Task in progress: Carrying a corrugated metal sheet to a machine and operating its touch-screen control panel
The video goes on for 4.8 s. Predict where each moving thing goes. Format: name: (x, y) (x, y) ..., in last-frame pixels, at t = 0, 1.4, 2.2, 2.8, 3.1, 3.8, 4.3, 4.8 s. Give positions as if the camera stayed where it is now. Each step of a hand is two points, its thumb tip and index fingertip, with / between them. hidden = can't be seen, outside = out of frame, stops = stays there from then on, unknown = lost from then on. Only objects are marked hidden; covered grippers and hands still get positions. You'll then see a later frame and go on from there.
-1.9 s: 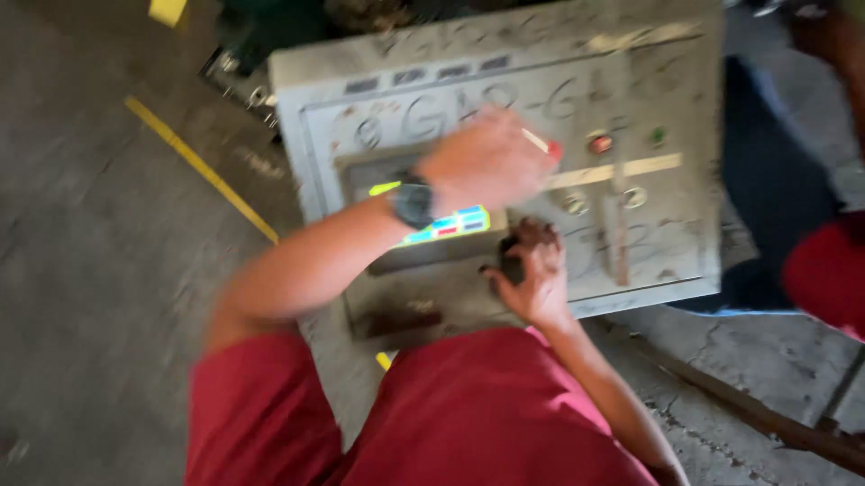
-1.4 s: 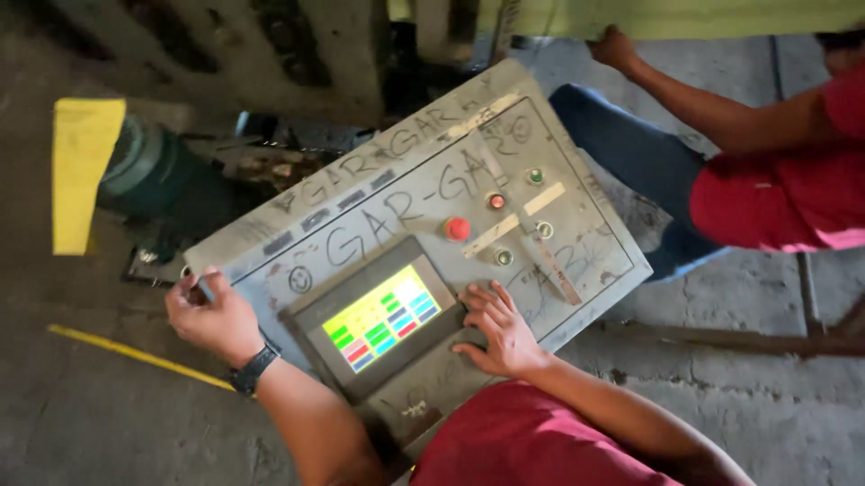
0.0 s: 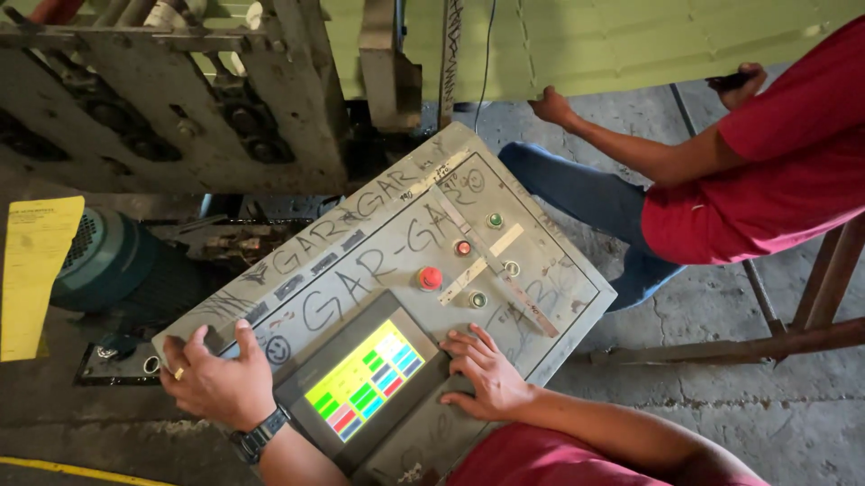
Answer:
right hand: (441, 401)/(453, 375) (441, 401)/(452, 372) (438, 401)/(451, 372) (439, 400)/(452, 369) (439, 399)/(451, 369) (502, 315)/(524, 280) (524, 300)/(520, 273) (514, 305)/(508, 274)

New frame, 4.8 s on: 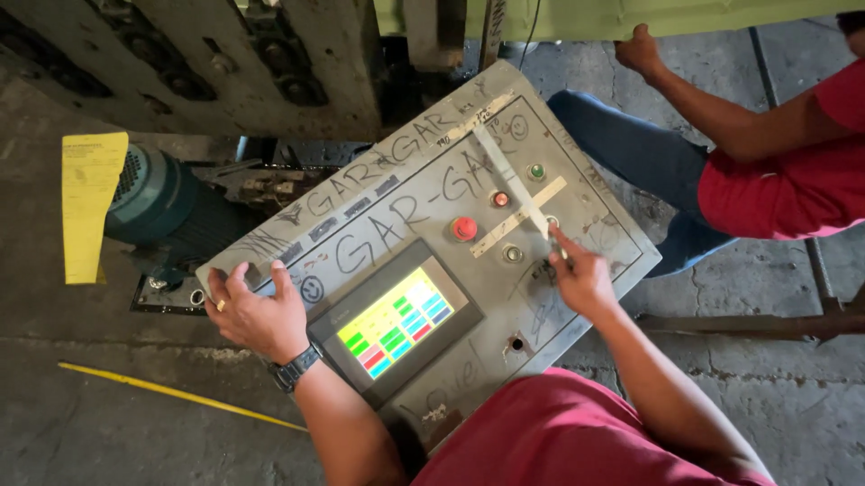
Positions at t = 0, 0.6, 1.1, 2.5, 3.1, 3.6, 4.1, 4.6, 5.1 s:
flat metal ruler strip: (526, 198) (527, 193) (528, 198) (516, 203) (516, 207) (523, 198) (510, 209) (518, 198) (522, 201)
right hand: (551, 259)/(547, 227) (564, 251)/(558, 226) (561, 252)/(556, 226) (556, 260)/(548, 236) (555, 264)/(547, 238) (570, 246)/(556, 225) (546, 265)/(539, 242) (559, 257)/(549, 233) (563, 254)/(551, 231)

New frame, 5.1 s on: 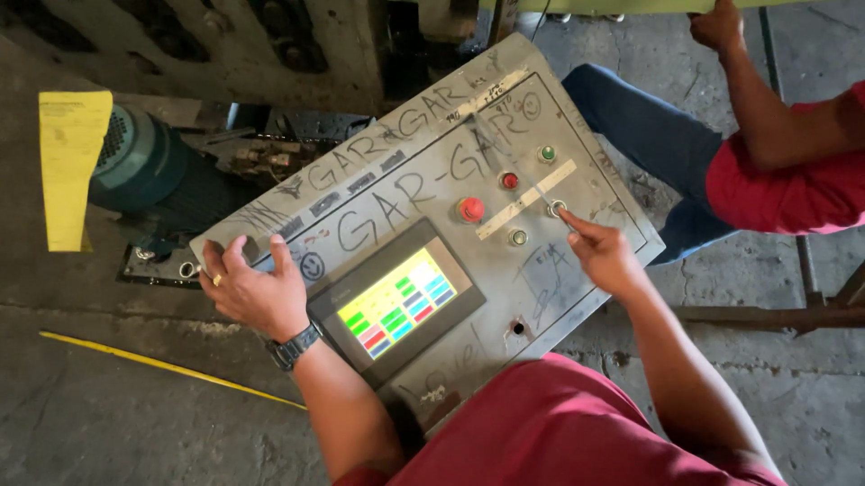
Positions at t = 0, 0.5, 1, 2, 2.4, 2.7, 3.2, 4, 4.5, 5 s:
flat metal ruler strip: (531, 184) (527, 186) (593, 191) (575, 155) (572, 156) (571, 158) (568, 157) (568, 156) (569, 156) (580, 171)
right hand: (571, 241)/(561, 216) (571, 240)/(559, 216) (595, 217)/(593, 191) (604, 213)/(600, 183) (602, 217)/(597, 186) (594, 216)/(595, 188) (591, 215)/(605, 200) (592, 214)/(604, 201) (591, 214)/(604, 199) (516, 246)/(544, 172)

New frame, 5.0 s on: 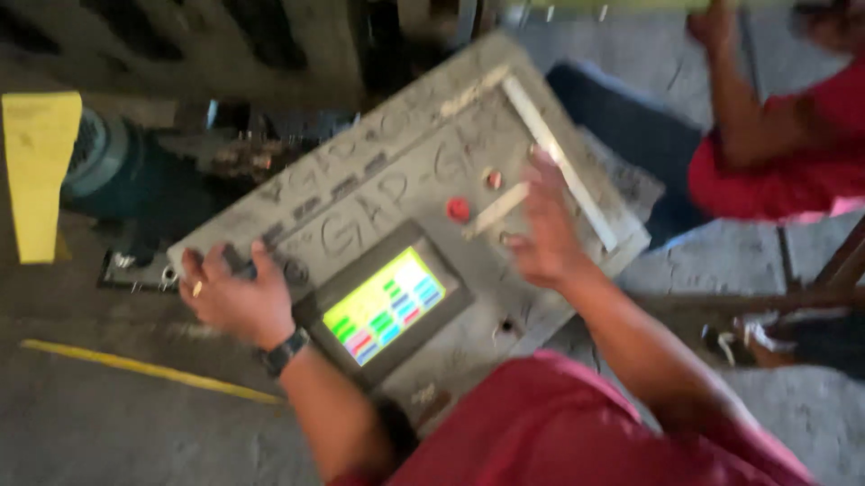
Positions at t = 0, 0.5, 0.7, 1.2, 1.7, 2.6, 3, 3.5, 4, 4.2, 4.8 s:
left hand: (256, 246)/(222, 245) (258, 252)/(219, 251) (255, 250)/(218, 248) (250, 225)/(218, 220) unknown
right hand: (499, 245)/(526, 170) (413, 225)/(422, 148) (430, 299)/(443, 229) (411, 358)/(424, 282) (417, 368)/(416, 297) (419, 368)/(420, 301) (416, 373)/(421, 302) (412, 374)/(406, 312) stops

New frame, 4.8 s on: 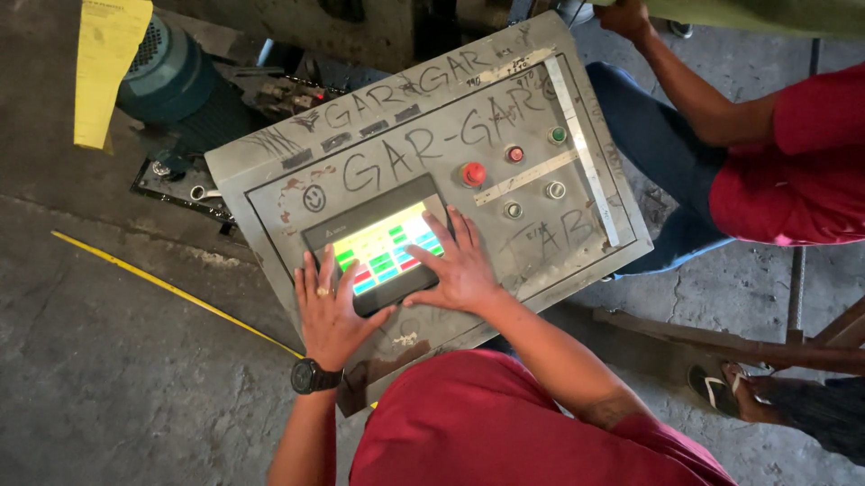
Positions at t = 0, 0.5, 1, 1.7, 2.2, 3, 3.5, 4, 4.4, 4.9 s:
right hand: (401, 307)/(408, 250) (399, 304)/(405, 250) (402, 305)/(410, 248) (404, 307)/(425, 240) (404, 303)/(424, 238) (403, 304)/(423, 245) stops

